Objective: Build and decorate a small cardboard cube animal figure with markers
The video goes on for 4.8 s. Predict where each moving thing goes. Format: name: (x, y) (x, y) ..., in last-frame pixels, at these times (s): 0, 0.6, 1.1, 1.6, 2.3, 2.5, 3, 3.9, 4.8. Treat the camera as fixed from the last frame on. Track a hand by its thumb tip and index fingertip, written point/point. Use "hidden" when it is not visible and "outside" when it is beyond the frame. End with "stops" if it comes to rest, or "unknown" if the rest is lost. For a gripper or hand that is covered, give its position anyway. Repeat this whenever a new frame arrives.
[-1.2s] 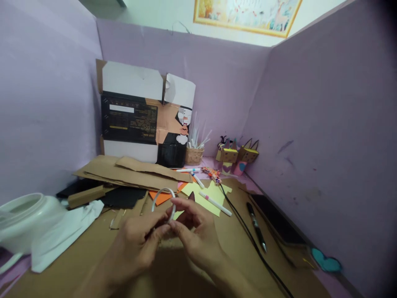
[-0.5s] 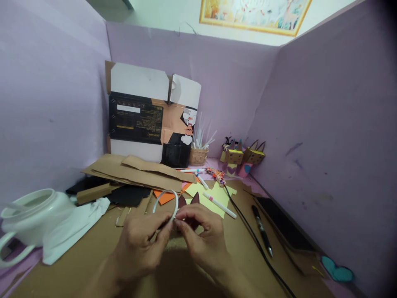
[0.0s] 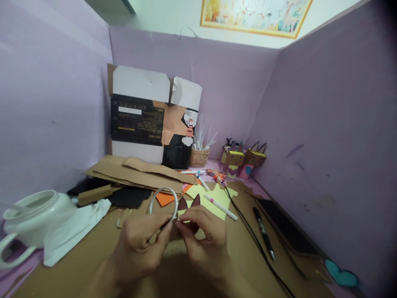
thin white tape roll: (164, 205) (164, 206) (168, 211) (167, 208) (164, 208) (164, 209) (174, 218) hidden (209, 179)
cardboard cube animal with pink ears: (190, 214) (190, 214) (190, 214) (190, 214) (190, 214) (190, 214) (190, 214) (190, 214) (189, 204)
white marker with purple band: hidden hidden hidden hidden hidden hidden hidden (213, 215) (208, 224)
left hand: (170, 224)/(176, 226) (169, 225)/(173, 235) (171, 227)/(174, 236) (163, 216)/(165, 225) (168, 224)/(168, 237) (169, 225)/(166, 241) (169, 222)/(166, 242) unknown
right hand: (182, 223)/(178, 222) (180, 226)/(177, 228) (182, 226)/(179, 231) (182, 224)/(178, 224) (180, 227)/(176, 229) (180, 228)/(175, 230) (180, 231)/(177, 236) (219, 239)/(217, 245) (212, 229)/(210, 236)

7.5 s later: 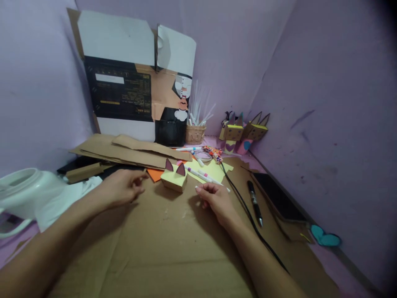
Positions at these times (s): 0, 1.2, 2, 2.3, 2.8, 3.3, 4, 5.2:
white marker with purple band: (200, 175) (200, 175) (200, 175) (200, 175) (191, 172) (196, 197) (186, 223) (197, 201)
small piece of white tape: (197, 188) (196, 185) (190, 193) (190, 193) (190, 193) (190, 193) (190, 193) hidden
left hand: (143, 190)/(149, 182) (170, 183)/(169, 185) (169, 183)/(169, 185) (168, 181)/(168, 182) (169, 180)/(166, 177) (161, 174)/(159, 176) (168, 203)/(167, 208) unknown
right hand: (195, 188)/(198, 193) (196, 186)/(200, 188) (204, 183)/(206, 178) (221, 168)/(221, 168) (196, 175)/(194, 175) (190, 189)/(192, 194) (175, 210)/(173, 226) (188, 190)/(187, 199)

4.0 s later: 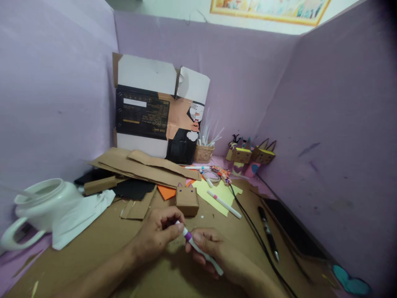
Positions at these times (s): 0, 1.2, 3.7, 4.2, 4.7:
white marker with purple band: (201, 250) (211, 226) (214, 194) stops
right hand: (192, 233)/(186, 252) (203, 213)/(200, 222) (206, 216)/(199, 217) (206, 217)/(200, 219) (203, 217)/(202, 220)

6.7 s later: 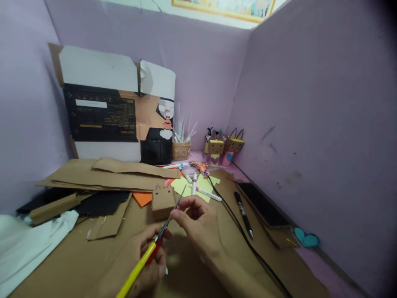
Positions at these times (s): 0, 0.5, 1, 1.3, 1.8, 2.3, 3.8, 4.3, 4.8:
scissors with yellow and red handles: (159, 237) (143, 222) (142, 221) (141, 221) (141, 220) (133, 218) (117, 207) (144, 220) (144, 222)
small piece of white tape: (172, 214) (154, 247) (159, 235) (160, 236) (161, 234) (150, 228) (137, 216) (159, 236) (159, 238)
left hand: (166, 263)/(168, 240) (157, 243)/(158, 223) unknown
right hand: (171, 210)/(178, 208) (210, 203)/(208, 221) (156, 236)/(161, 233) (158, 238)/(161, 242) (157, 235)/(166, 237) (168, 221)/(168, 218) outside/(109, 296) (158, 237)/(162, 238) (158, 237)/(163, 240)

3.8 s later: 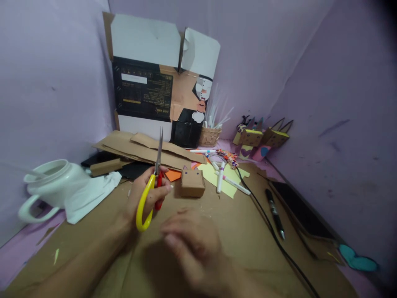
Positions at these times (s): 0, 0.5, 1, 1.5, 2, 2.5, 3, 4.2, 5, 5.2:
scissors with yellow and red handles: (156, 175) (177, 191) (177, 194) (176, 194) (177, 196) (175, 194) (180, 200) (167, 187) (180, 200) (179, 199)
small piece of white tape: (172, 186) (191, 208) (191, 210) (191, 206) (191, 207) (194, 209) (191, 211) hidden (190, 206) (190, 204)
left hand: (173, 186)/(167, 173) (193, 205)/(186, 190) (194, 208)/(187, 192) (193, 206)/(186, 191) (195, 208)/(187, 192) (192, 207)/(186, 190) (194, 213)/(190, 195) (180, 193)/(175, 181) (193, 207)/(188, 191) (191, 205)/(187, 189)
right hand: (161, 248)/(153, 242) (190, 209)/(193, 211) (191, 209)/(194, 213) (192, 206)/(193, 208) (192, 208)/(193, 212) (194, 207)/(197, 214) (193, 212)/(191, 216) (189, 218)/(185, 219) (190, 202)/(193, 209) (189, 203)/(193, 209)

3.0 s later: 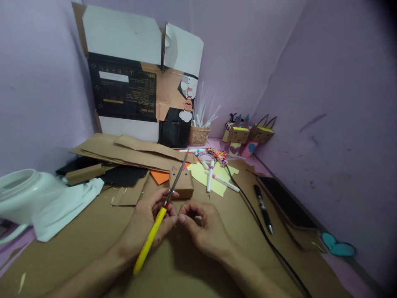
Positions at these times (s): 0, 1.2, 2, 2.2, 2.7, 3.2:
scissors with yellow and red handles: (166, 205) (150, 193) (166, 205) (164, 204) (167, 206) (164, 202)
left hand: (180, 218)/(177, 198) (164, 197)/(160, 185) (179, 212)/(175, 195) (177, 209)/(173, 193) (177, 214)/(177, 195) (178, 212)/(174, 192)
right hand: (180, 216)/(179, 221) (178, 222)/(173, 223) (175, 206)/(180, 213) (174, 207)/(180, 213) (178, 213)/(177, 217) (177, 206)/(181, 213)

